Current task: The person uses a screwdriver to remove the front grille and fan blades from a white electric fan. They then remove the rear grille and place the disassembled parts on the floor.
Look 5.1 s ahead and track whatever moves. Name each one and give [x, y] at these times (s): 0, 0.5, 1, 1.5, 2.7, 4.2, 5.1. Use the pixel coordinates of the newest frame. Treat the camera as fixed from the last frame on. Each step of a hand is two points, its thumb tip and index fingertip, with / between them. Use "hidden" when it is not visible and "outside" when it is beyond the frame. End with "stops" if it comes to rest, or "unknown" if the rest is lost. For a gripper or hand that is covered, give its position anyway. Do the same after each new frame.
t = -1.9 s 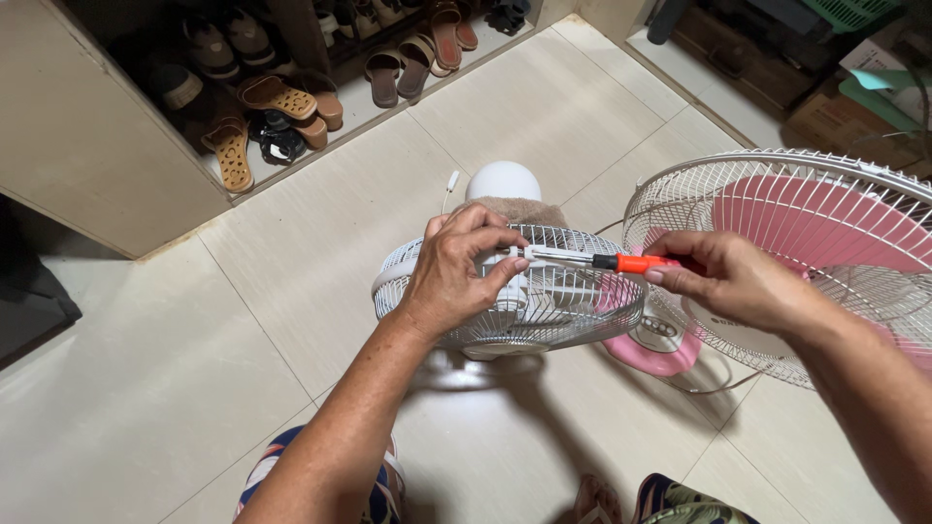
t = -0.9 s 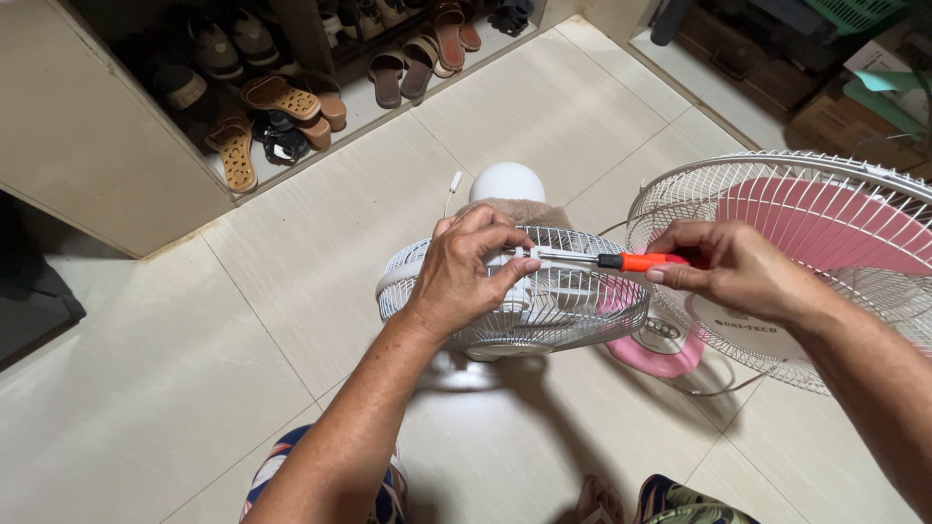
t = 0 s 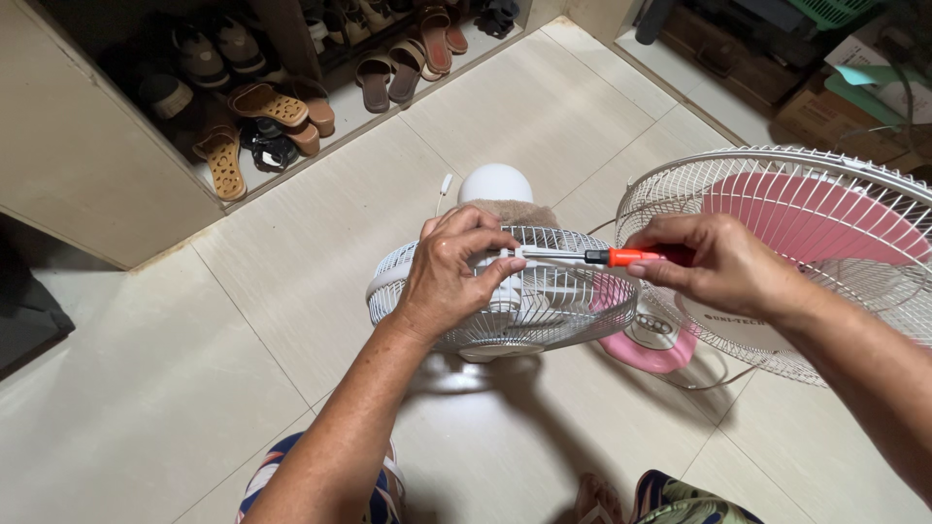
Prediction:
orange-handled screwdriver: [613, 258] [609, 272] [600, 262] [609, 261] [611, 254] [646, 260] [651, 279]
left hand: [522, 269]/[513, 249] [518, 272]/[512, 249] [517, 261]/[508, 246] [518, 270]/[509, 249] [521, 261]/[512, 241] [506, 281]/[498, 240] [503, 268]/[495, 252]
right hand: [633, 273]/[626, 261] [629, 282]/[617, 299] [613, 273]/[604, 258] [619, 267]/[622, 289] [614, 263]/[610, 255] [628, 283]/[633, 258] [640, 289]/[638, 272]

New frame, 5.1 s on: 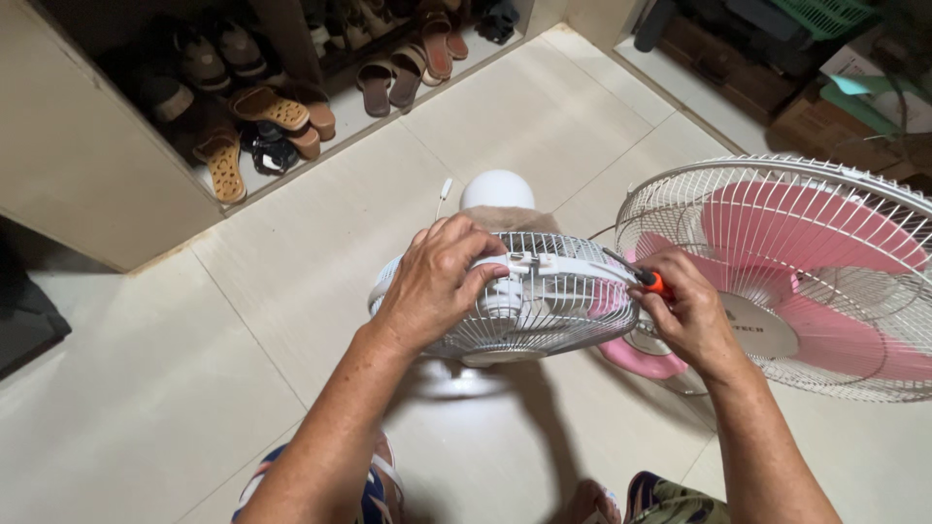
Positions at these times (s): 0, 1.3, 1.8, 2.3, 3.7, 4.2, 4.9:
orange-handled screwdriver: [651, 281] [608, 351] [638, 330] [671, 311] [540, 377] [579, 354] [675, 294]
white front fan grille: [502, 322] [501, 306] [504, 308] [516, 312] [512, 318] [527, 318] [517, 316]
white plastic grille rim band: [515, 263] [505, 241] [506, 235] [518, 244] [518, 252] [539, 265] [539, 260]
left hand: [504, 270]/[496, 253] [367, 302]/[384, 300] [368, 308]/[390, 307] [370, 302]/[380, 290] [400, 325]/[418, 312] [404, 327]/[416, 313] [565, 271]/[556, 240]
right hand: [640, 291]/[638, 274] [611, 324]/[608, 311] [625, 315]/[613, 320] [654, 295]/[655, 280] [554, 351]/[534, 340] [585, 328]/[569, 312] [634, 280]/[631, 259]

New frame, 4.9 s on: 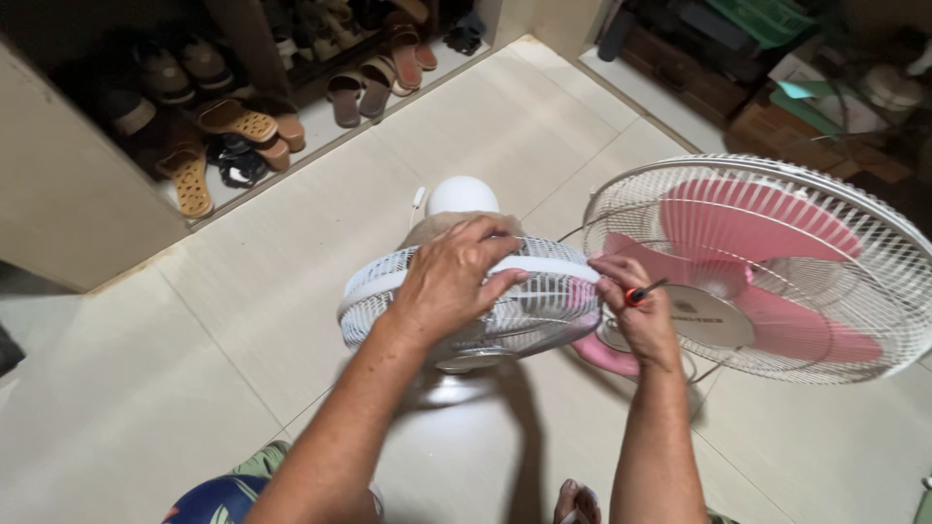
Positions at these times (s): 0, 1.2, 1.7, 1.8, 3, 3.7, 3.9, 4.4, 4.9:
orange-handled screwdriver: [635, 295] [639, 305] [643, 284] [644, 278] [612, 335] [558, 458] [554, 415] [531, 413] [493, 435]
white front fan grille: [481, 323] [481, 321] [482, 323] [482, 325] [477, 509] [475, 490] [472, 466] [424, 411] [387, 419]
white plastic grille rim band: [502, 266] [478, 256] [478, 257] [480, 258] [467, 239] [463, 239] [418, 222] [396, 218] [517, 290]
left hand: [525, 277]/[516, 246] [408, 270]/[416, 251] [418, 284]/[423, 253] [419, 284]/[423, 254] [421, 299]/[407, 254] [426, 290]/[423, 256] [388, 266]/[384, 242] [357, 265]/[364, 242] [467, 314]/[486, 281]
right hand: [596, 284]/[593, 263] [604, 287]/[603, 276] [608, 277]/[604, 269] [609, 276]/[606, 266] [596, 313]/[593, 317] [544, 458]/[555, 464] [551, 427]/[548, 423] [511, 417]/[509, 414] [472, 438]/[467, 436]

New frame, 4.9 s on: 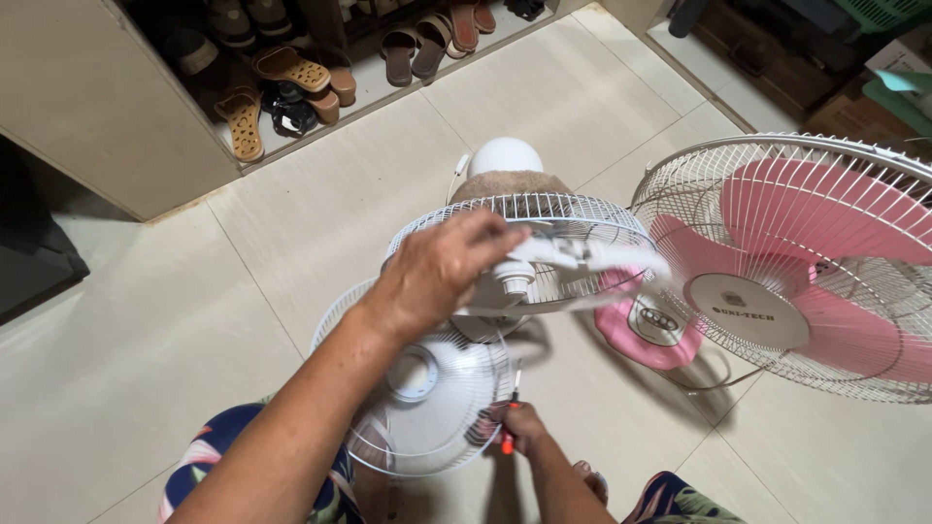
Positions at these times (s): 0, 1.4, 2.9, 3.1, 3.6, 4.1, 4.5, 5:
orange-handled screwdriver: [513, 410] [488, 403] [672, 517] [670, 473] [541, 355] [524, 314] [529, 307] [539, 304]
white front fan grille: [412, 376] [392, 374] [595, 417] stops
white plastic grille rim band: [561, 253] [237, 339] [549, 358] [502, 408] stops
white blade lock nut: [514, 285] [514, 285] [514, 285] [514, 285] [514, 285] [514, 285] [538, 282] [549, 278]
left hand: [506, 272]/[530, 239] [158, 329]/[176, 312] [546, 405]/[512, 370] [559, 390]/[535, 350] [505, 256]/[497, 238] [485, 246]/[485, 215] [474, 241]/[482, 233] [477, 239]/[490, 229]
right hand: [492, 410]/[487, 407] [470, 412]/[467, 406] [657, 512]/[655, 517] [658, 463]/[669, 461] [555, 313]/[534, 320] [549, 285]/[530, 277] [552, 274]/[541, 276] [553, 269]/[544, 280]

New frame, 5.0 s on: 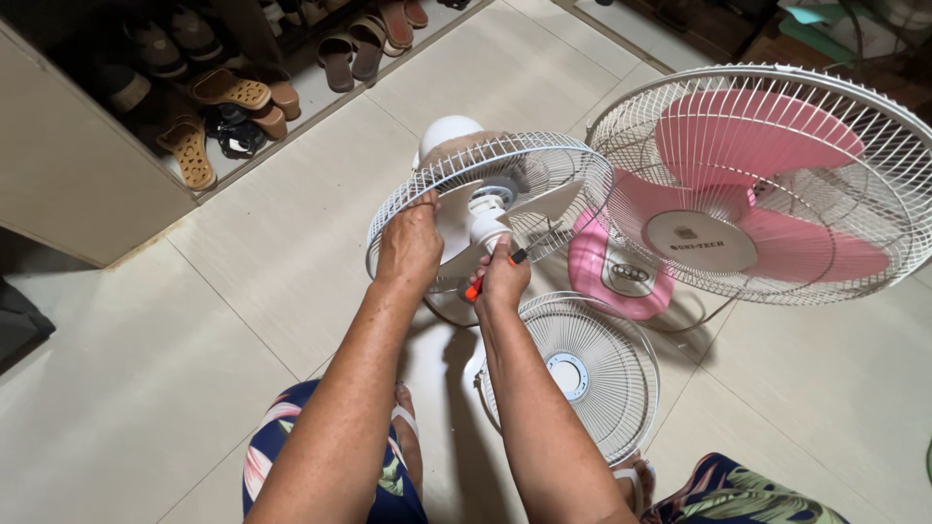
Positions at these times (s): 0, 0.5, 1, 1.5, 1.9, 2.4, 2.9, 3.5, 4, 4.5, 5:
orange-handled screwdriver: [498, 272] [497, 271] [494, 289] [482, 300] [493, 295] [500, 288] stops
white blade lock nut: [497, 242] [486, 249] [485, 252] stops
right hand: [505, 236]/[499, 249] [493, 247]/[495, 260] [501, 254]/[493, 267] [508, 260]/[476, 275] [498, 256]/[482, 269] [488, 254]/[482, 267] [491, 256]/[488, 266] [497, 256]/[484, 267] [495, 257]/[491, 267] stops

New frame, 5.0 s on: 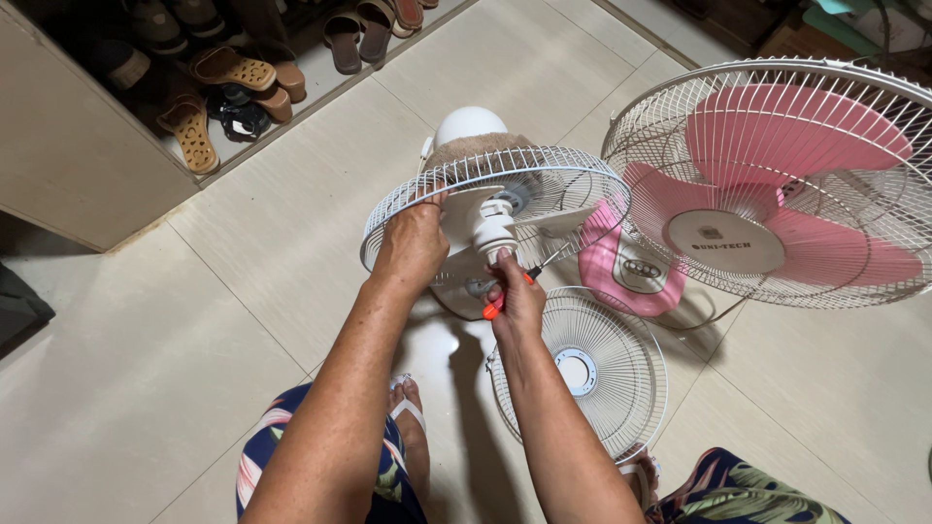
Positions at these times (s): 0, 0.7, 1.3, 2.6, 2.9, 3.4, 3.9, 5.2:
white blade lock nut: [501, 253] [499, 256] [499, 257] [501, 256] [501, 253] [504, 256] [502, 258] [524, 257]
right hand: [505, 254]/[503, 264] [513, 255]/[505, 261] [513, 253]/[502, 259] [517, 255]/[502, 262] [508, 252]/[510, 259] [522, 255]/[501, 259] [518, 252]/[499, 262] [535, 251]/[530, 257]

